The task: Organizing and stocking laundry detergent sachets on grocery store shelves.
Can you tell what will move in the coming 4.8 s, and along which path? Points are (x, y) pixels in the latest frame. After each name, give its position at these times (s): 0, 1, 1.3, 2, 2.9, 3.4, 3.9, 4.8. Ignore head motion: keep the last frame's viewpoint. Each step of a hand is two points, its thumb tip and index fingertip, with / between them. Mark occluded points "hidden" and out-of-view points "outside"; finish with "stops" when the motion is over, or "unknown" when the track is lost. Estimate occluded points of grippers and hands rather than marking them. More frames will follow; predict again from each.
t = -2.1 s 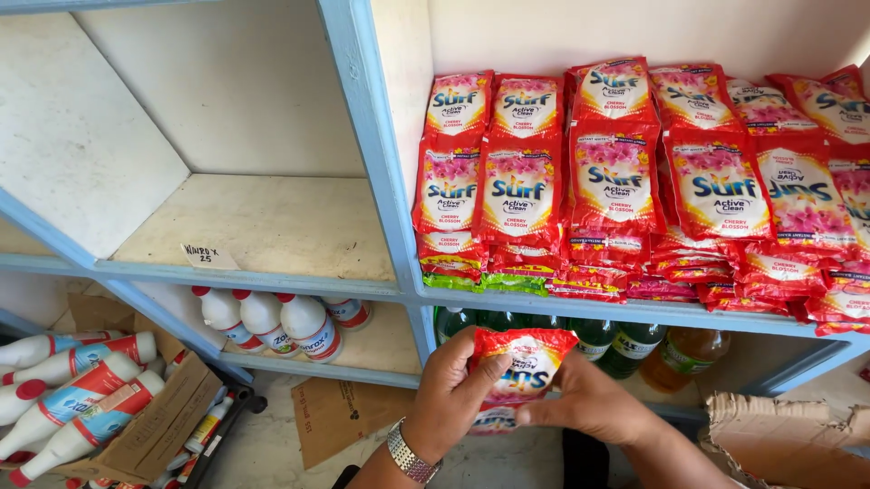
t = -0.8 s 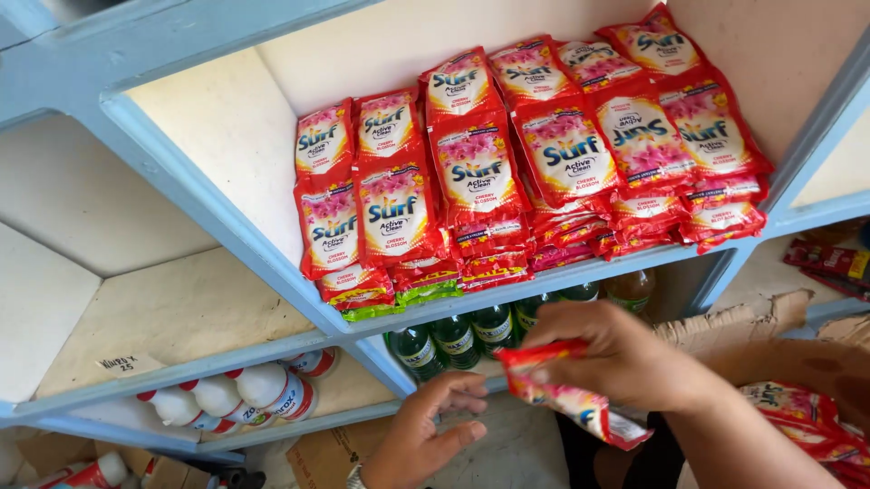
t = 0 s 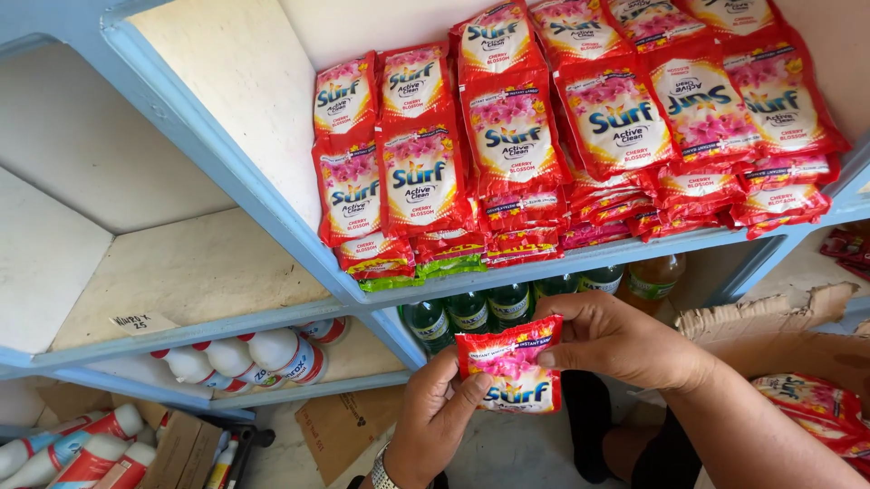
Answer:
red Surf detergent sachet strip: (511, 369) (504, 387) (496, 374) (496, 208) (431, 156) (455, 138) (449, 119) (449, 119)
left hand: (485, 375)/(495, 351) (470, 370)/(484, 353) (467, 363)/(481, 346) (483, 353)/(486, 338) (399, 215)/(392, 205) (357, 228)/(350, 213) (252, 251)/(244, 226) (455, 397)/(462, 380)
right hand: (540, 363)/(517, 348) (543, 338)/(525, 352) (512, 395)/(486, 367) (501, 141)/(487, 130) (380, 111)/(395, 88) (398, 86)/(402, 62) (369, 112)/(376, 81) (830, 415)/(823, 399)

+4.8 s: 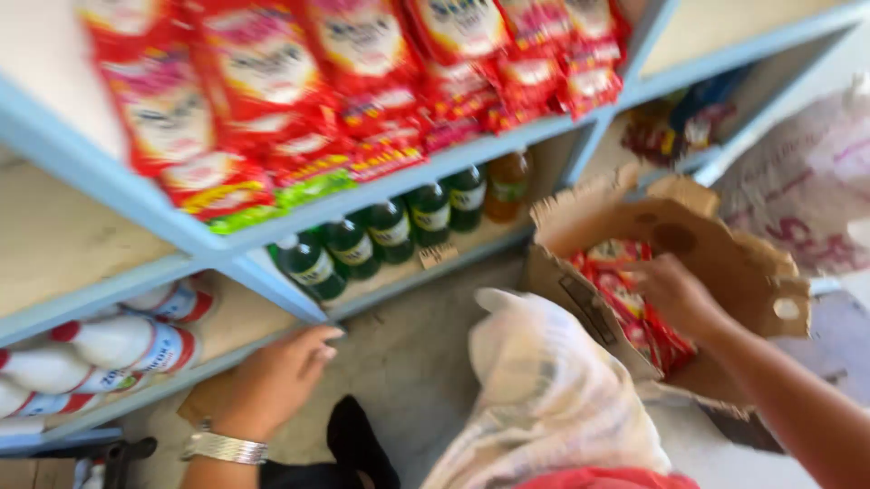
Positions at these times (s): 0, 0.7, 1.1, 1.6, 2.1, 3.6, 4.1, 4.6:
left hand: (329, 354)/(334, 335) (376, 315)/(377, 298) (372, 315)/(373, 295) (365, 321)/(368, 299) (380, 310)/(384, 292) (389, 280)/(389, 271) (393, 303)/(390, 281) (358, 290)/(366, 275)
right hand: (634, 278)/(629, 268) (598, 285)/(584, 277) (577, 258)/(570, 255) (539, 299)/(541, 286) (543, 304)/(542, 302) unknown

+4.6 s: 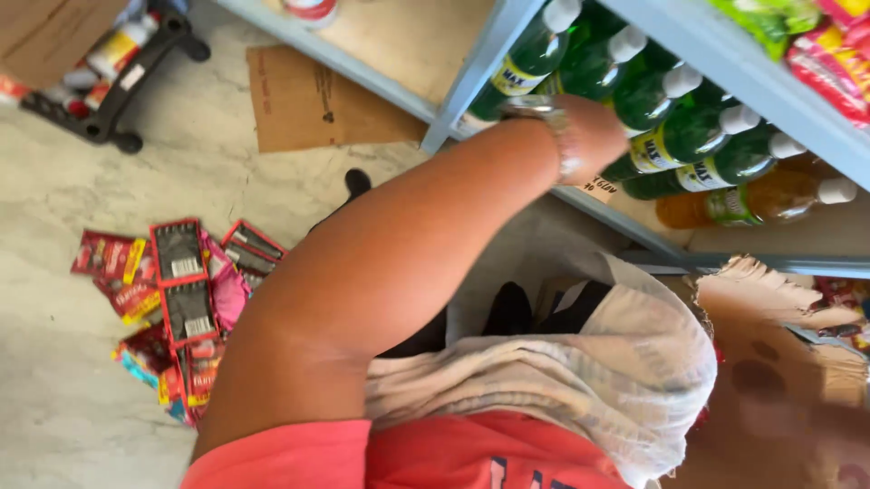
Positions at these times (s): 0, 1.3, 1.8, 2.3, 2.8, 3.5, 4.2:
red Surf detergent sachet strip: hidden (736, 371) outside (755, 181) (740, 200) (739, 209) (622, 233)
left hand: (575, 159)/(591, 154) (600, 177)/(605, 165) (677, 226)/(698, 213) (656, 236)/(726, 138) (676, 195)/(710, 176) (676, 180)/(704, 171) (677, 141)/(760, 73)

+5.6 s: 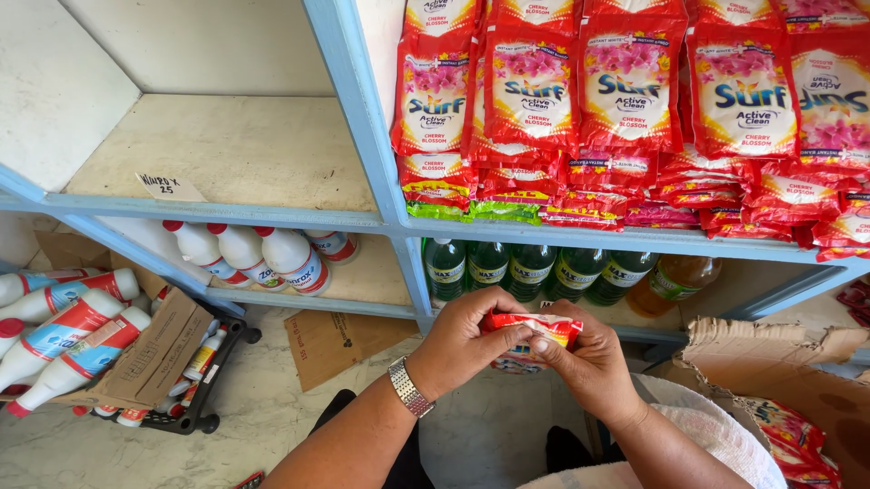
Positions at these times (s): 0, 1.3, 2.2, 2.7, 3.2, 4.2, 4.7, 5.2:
red Surf detergent sachet strip: (530, 337) (544, 354) (485, 321) (471, 317) (563, 339) (599, 344) (571, 324) (560, 353)
left hand: (529, 334)/(521, 319) (536, 340)/(528, 335) (465, 290)/(460, 288) (426, 264)/(426, 271) (464, 300)/(477, 287) (552, 327)/(547, 317) (537, 312)/(528, 307) (530, 316)/(523, 311)
right hand: (535, 341)/(532, 327) (579, 317)/(555, 308) (512, 351)/(493, 342) (514, 357)/(509, 354) (584, 324)/(590, 318) (625, 310)/(627, 301) (608, 316)/(606, 312) (605, 321)/(617, 291)

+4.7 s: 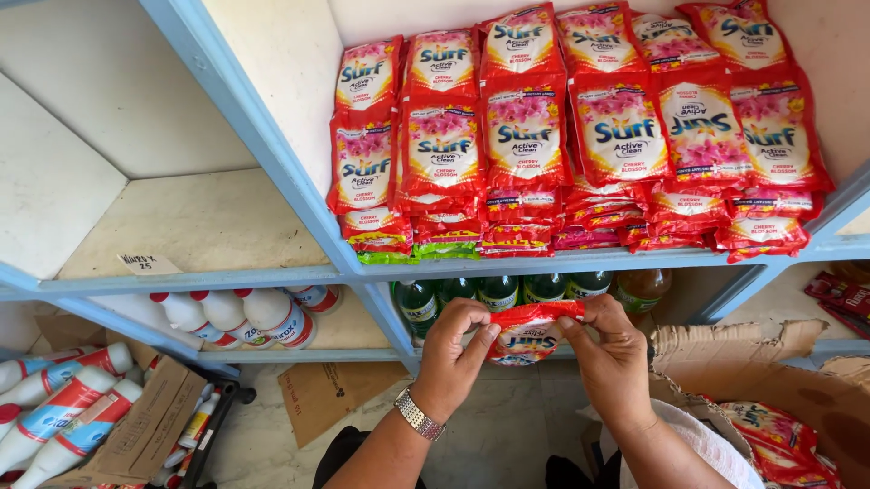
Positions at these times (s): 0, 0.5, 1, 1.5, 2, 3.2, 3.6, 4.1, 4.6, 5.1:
red Surf detergent sachet strip: (530, 333) (523, 360) (516, 352) (547, 374) (526, 364) (765, 63) (713, 90) (665, 109) (639, 116) (621, 119)
left hand: (497, 326)/(488, 322) (490, 330)/(483, 326) (489, 336)/(482, 333) (508, 346)/(502, 326) (503, 346)/(501, 342) (504, 395)/(508, 384) (497, 388)/(509, 377) (619, 170)/(630, 125) (708, 173)/(740, 125) (684, 166)/(698, 146)
right hand: (563, 321)/(561, 318) (563, 326)/(568, 297) (560, 329)/(561, 327) (581, 327)/(583, 329) (567, 324)/(570, 308) outside (727, 29)/(722, 22) outside (700, 25)/outside (673, 34)/(684, 8)

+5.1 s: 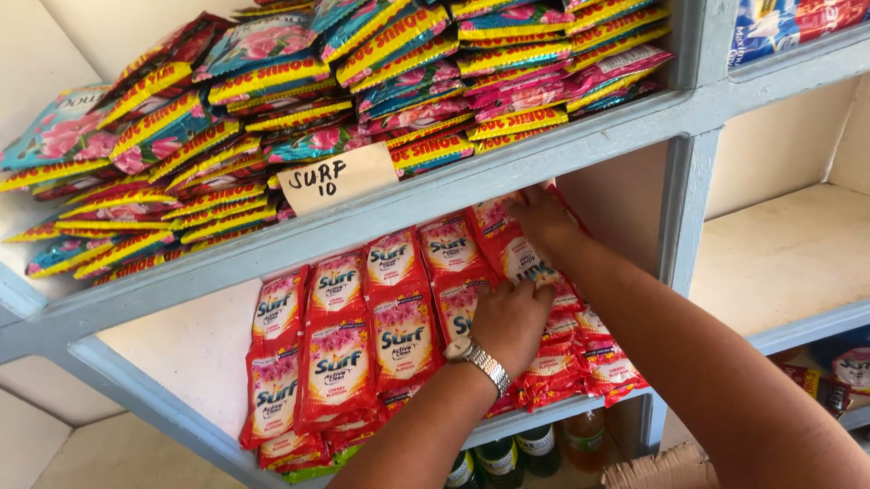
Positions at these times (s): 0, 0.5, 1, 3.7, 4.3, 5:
red Surf detergent sachet strip: (517, 251) (550, 236) (549, 233) (621, 211) stops
left hand: (536, 312)/(544, 292) (577, 301)/(583, 287) (585, 310)/(588, 295) unknown
right hand: (507, 202)/(514, 180) (532, 202)/(528, 177) (522, 220)/(520, 190) (800, 483)/(799, 480) outside/(811, 461) outside

